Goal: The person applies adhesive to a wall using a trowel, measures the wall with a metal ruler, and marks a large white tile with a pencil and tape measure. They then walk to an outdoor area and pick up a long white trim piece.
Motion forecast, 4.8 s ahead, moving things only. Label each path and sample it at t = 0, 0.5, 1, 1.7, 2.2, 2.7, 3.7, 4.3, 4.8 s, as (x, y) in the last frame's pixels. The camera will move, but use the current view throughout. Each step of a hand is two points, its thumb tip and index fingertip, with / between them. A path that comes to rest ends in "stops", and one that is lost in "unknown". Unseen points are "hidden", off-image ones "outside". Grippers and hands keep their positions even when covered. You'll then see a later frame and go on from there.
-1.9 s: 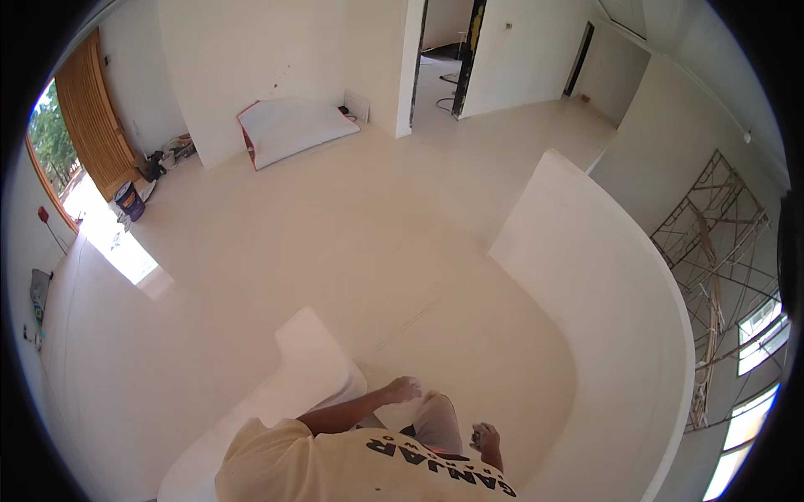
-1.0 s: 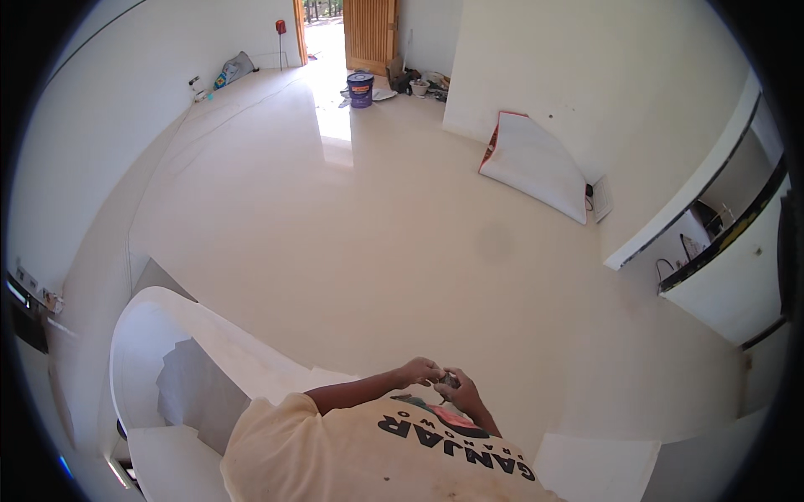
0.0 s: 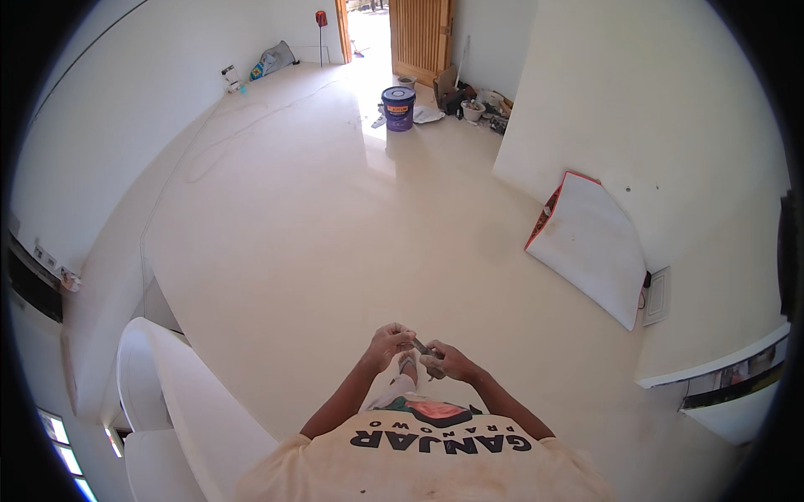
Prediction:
metal tape measure: (432, 355) (444, 226) (434, 130) (454, 85) (475, 67) (498, 61) (559, 84) (572, 92) (577, 101)
left hand: (413, 332)/(411, 332) (426, 184)/(425, 187) (404, 102)/(403, 105) (450, 77)/(451, 84) (477, 62)/(480, 67) (501, 58)/(503, 63) (558, 89)/(557, 92) (577, 94)/(574, 94) (583, 103)/(580, 103)
right hand: (423, 359)/(426, 356) (439, 222)/(440, 227) (428, 131)/(429, 137) (456, 81)/(453, 84) (479, 64)/(478, 67) (503, 60)/(503, 63) (576, 83)/(575, 85) (601, 92)/(600, 94) (611, 137)/(609, 137)

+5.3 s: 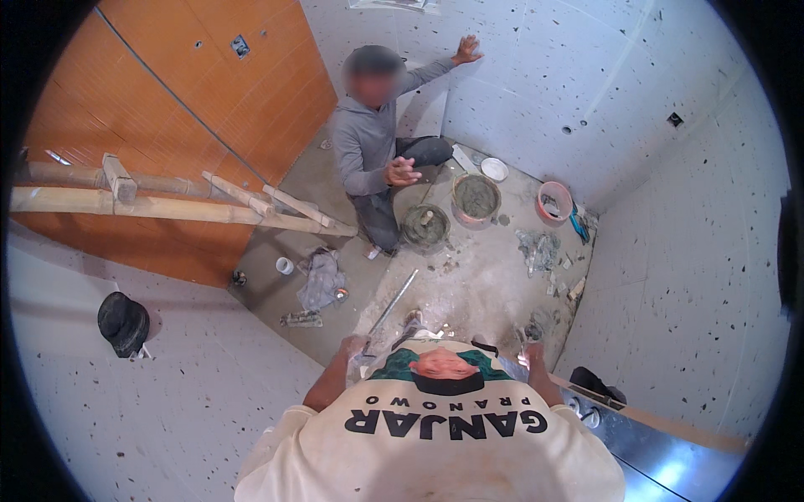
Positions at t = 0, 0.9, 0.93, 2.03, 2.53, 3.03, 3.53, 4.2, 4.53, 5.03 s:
metal tape measure: (362, 356) (374, 321) (377, 322) (368, 323) (367, 323) (374, 318) stops
left hand: (368, 340)/(366, 348) (385, 318)/(385, 316) (386, 319)/(385, 317) (380, 322)/(374, 321) (381, 322)/(375, 322) (386, 317)/(380, 317) stops
right hand: (518, 346)/(519, 348) (515, 330)/(515, 327) (515, 335)/(515, 332) (494, 344)/(495, 339) (492, 347)/(496, 340) (494, 345)/(499, 337) (494, 346)/(497, 343) (497, 353)/(500, 349) stops

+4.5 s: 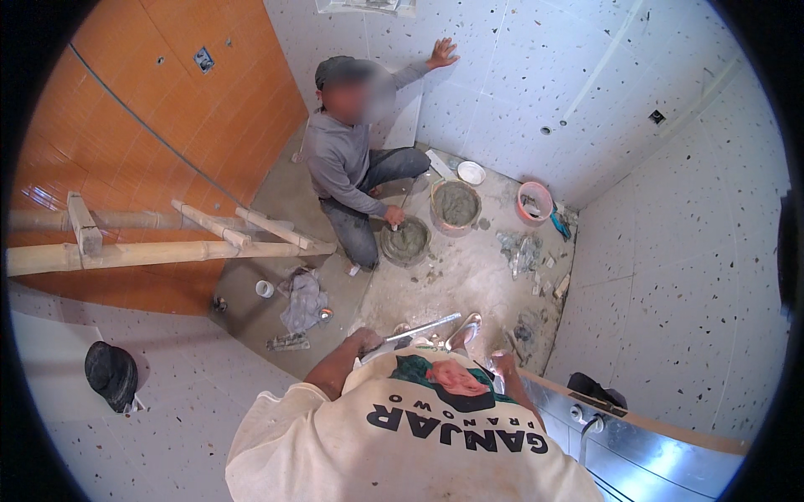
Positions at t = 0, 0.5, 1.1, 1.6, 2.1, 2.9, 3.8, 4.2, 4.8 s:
metal tape measure: (372, 344) (375, 341) (372, 343) (372, 342) (372, 341) (393, 322) (490, 234) (511, 209) (511, 192)
black door: (643, 454) (643, 454) (643, 454) (643, 454) (643, 454) (647, 459) (617, 492) outside outside
left hand: (383, 346)/(375, 344) (386, 342)/(378, 341) (384, 340)/(377, 342) (383, 340)/(377, 340) (385, 340)/(377, 339) (405, 321)/(393, 322) (502, 225)/(498, 233) (524, 198)/(519, 206) (523, 183)/(519, 191)
right hand: (491, 363)/(494, 361) (491, 363)/(496, 363) (490, 360)/(494, 359) (491, 357)/(492, 354) (491, 361)/(494, 361) (548, 364)/(549, 366) (524, 387)/(525, 390) (518, 395)/(517, 401) (497, 406)/(494, 411)

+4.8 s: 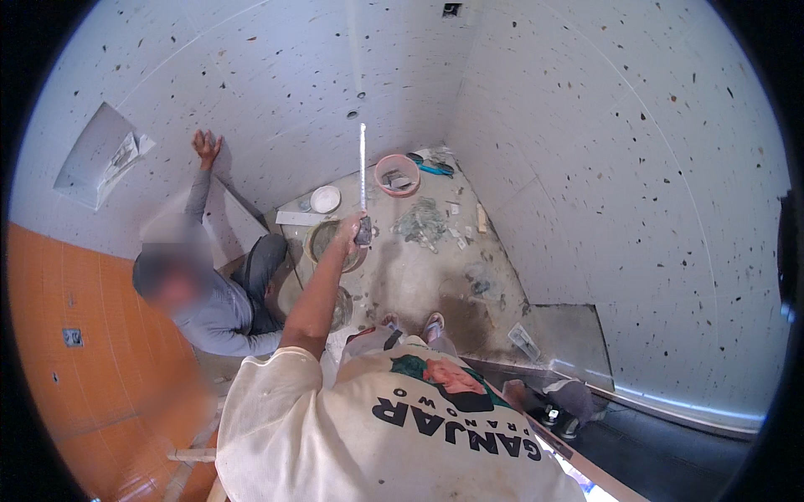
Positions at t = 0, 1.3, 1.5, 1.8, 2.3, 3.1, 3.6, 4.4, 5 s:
metal tape measure: (363, 231) (413, 299) (426, 311) (425, 322) (388, 315) (415, 290) (438, 252) (437, 253) (514, 309)
black door: (641, 446) (563, 426) stops
putty knife: (430, 238) (430, 238) (430, 238) (430, 238) (430, 238) (430, 238) (430, 238) (440, 240) (533, 313)
left hand: (366, 212)/(369, 223) (428, 294)/(416, 302) (437, 310)/(426, 314) (438, 325)/(427, 323) (400, 320)/(397, 318) (421, 291)/(419, 290) (435, 253)/(432, 249) (446, 245)/(445, 248) (516, 317)/(517, 311)
right hand: (508, 384)/(509, 388) (506, 372)/(504, 371) (523, 382)/(522, 378) (527, 401)/(526, 398) (529, 419)/(526, 419) (521, 414)/(519, 417) (536, 337)/(537, 334) (526, 323)/(528, 321) (519, 313)/(524, 312)

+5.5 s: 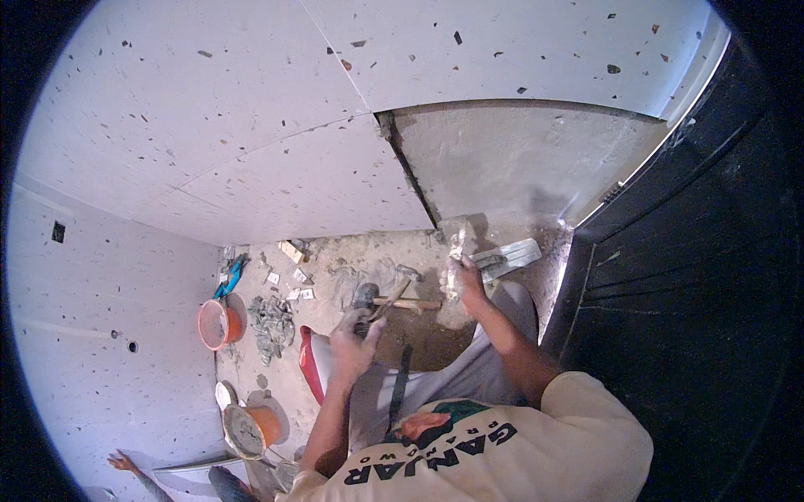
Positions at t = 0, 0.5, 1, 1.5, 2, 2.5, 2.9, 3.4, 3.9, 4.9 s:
metal tape measure: (361, 326) (329, 348) (316, 341) (321, 347) (319, 342) (324, 331) (325, 322) stops
putty knife: (456, 254) (455, 255) (444, 243) (442, 237) (442, 236) (440, 227) (430, 218) (419, 194) (405, 176) (409, 167)
left hand: (378, 327)/(368, 319) (341, 343)/(330, 335) (326, 335)/(316, 331) (329, 339)/(319, 335) (328, 334)/(319, 331) (332, 324)/(322, 319) (335, 317)/(325, 311) stops
right hand: (445, 260)/(444, 263) (454, 249)/(451, 253) (445, 237)/(444, 240) (441, 233)/(440, 236) (441, 238)/(438, 241) (439, 234)/(435, 237) (431, 226)/(428, 227) (418, 208)/(413, 203) (406, 193)/(401, 186) (410, 186)/(404, 179)

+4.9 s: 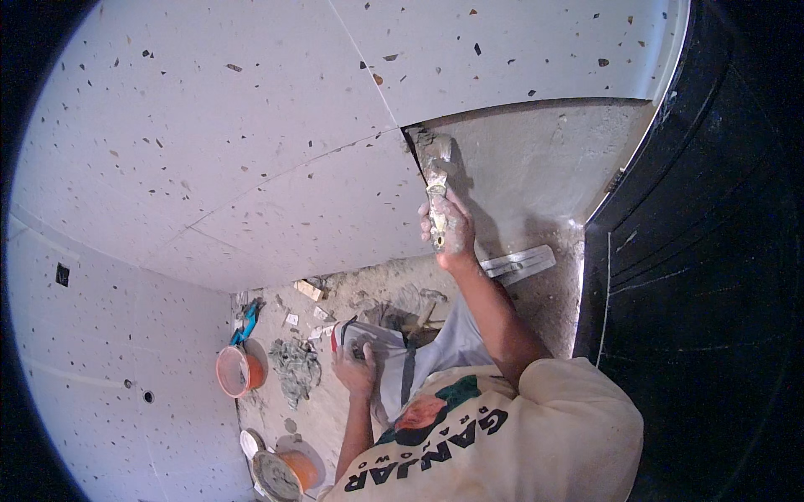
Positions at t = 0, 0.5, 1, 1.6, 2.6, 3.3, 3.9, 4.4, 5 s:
putty knife: (437, 179) (438, 181) (434, 177) (421, 177) (423, 174) (450, 180) (428, 185) (417, 179) (424, 171)
right hand: (439, 198)/(432, 192) (440, 198)/(432, 194) (431, 199)/(431, 186) (416, 200)/(428, 181) (423, 197)/(430, 173) (456, 202)/(456, 178) (423, 208)/(431, 185) (409, 204)/(417, 178) (424, 183)/(425, 170)

